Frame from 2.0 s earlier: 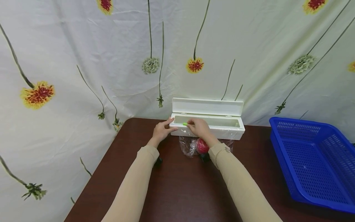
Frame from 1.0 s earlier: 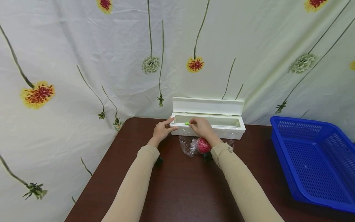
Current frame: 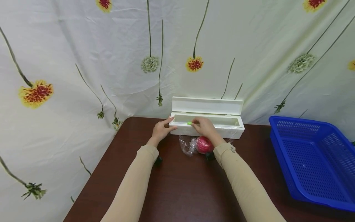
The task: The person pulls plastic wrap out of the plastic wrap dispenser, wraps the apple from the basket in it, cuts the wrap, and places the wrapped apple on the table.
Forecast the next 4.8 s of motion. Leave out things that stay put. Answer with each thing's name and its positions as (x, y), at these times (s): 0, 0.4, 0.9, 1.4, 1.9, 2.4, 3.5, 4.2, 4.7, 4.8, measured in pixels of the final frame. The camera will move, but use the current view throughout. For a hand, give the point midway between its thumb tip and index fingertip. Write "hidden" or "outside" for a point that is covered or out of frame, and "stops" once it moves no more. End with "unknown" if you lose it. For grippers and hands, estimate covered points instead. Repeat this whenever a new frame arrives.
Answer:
green slide cutter: (190, 123) (193, 123) (195, 124) (196, 124) (198, 123) (202, 124) (206, 125) (208, 124) (211, 125) (211, 125)
right hand: (184, 124) (187, 124) (189, 124) (191, 124) (193, 124) (197, 124) (201, 124) (203, 124) (205, 125) (206, 125)

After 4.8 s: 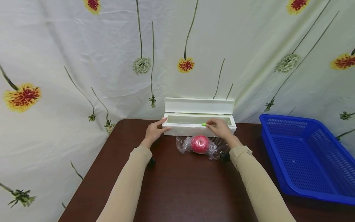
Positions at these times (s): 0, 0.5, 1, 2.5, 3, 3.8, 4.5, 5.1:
green slide cutter: (204, 125) (207, 124) (210, 124) (221, 125) (225, 125) (229, 125) (233, 125) (234, 125)
right hand: (199, 125) (202, 125) (205, 125) (215, 126) (219, 125) (224, 125) (227, 126) (228, 125)

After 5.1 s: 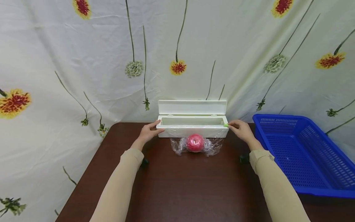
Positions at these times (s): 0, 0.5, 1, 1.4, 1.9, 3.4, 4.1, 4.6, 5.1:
red apple: (195, 143) (195, 143) (195, 143) (195, 143) (195, 143) (195, 152) (194, 154) stops
clear plastic wrap sheet: (196, 144) (196, 144) (196, 144) (196, 144) (196, 144) (194, 148) (194, 152) (193, 154) (194, 155)
left hand: (155, 124) (154, 124) (154, 123) (169, 129) (183, 138) (184, 151) (182, 150) (181, 149) (183, 152)
right hand: (221, 125) (221, 125) (221, 125) (217, 128) (204, 136) (191, 152) (191, 153) stops

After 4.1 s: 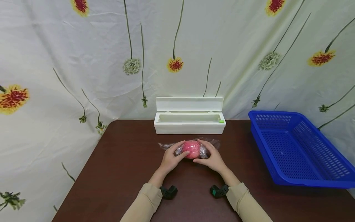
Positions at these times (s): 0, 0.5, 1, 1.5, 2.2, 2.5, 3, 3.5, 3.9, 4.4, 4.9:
red apple: (191, 149) (191, 151) (191, 151) (191, 151) (193, 144) (193, 140) (192, 134) (192, 133) (189, 132) stops
clear plastic wrap sheet: (191, 147) (191, 150) (191, 150) (192, 151) (194, 143) (194, 140) (193, 134) (194, 133) (192, 132) (193, 133) (194, 135)
left hand: (180, 146) (179, 146) (181, 148) (183, 150) (184, 143) (184, 139) (183, 133) (182, 131) (179, 130) stops
right hand: (189, 149) (188, 150) (188, 151) (188, 151) (192, 142) (192, 139) (191, 134) (195, 132) (200, 131) (202, 130) (206, 129)

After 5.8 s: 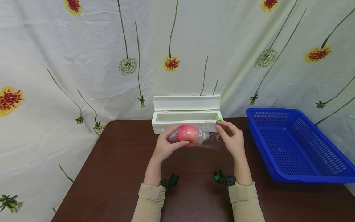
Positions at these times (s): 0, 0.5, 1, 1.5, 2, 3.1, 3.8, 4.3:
red apple: (187, 135) (189, 137) (189, 136) (190, 136) (189, 134) (195, 138) (195, 134) (201, 136)
left hand: (178, 133) (180, 134) (179, 134) (180, 134) (179, 133) (187, 136) (185, 134) (187, 136)
right hand: (210, 125) (208, 125) (215, 124) (218, 124) (221, 119) (193, 126) (188, 129) (190, 132)

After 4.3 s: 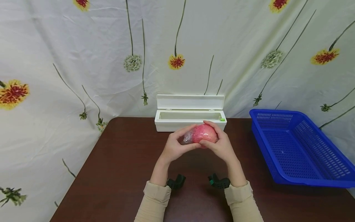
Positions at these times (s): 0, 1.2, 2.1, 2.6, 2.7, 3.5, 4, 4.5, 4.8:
red apple: (205, 136) (207, 136) (211, 138) (218, 139) (218, 139) (209, 138) (205, 138) (203, 137) (202, 136)
left hand: (191, 136) (183, 134) (169, 126) (167, 126) (166, 126) (179, 124) (192, 128) (190, 125) (188, 125)
right hand: (194, 131) (198, 131) (203, 133) (209, 134) (209, 134) (199, 135) (194, 135) stops

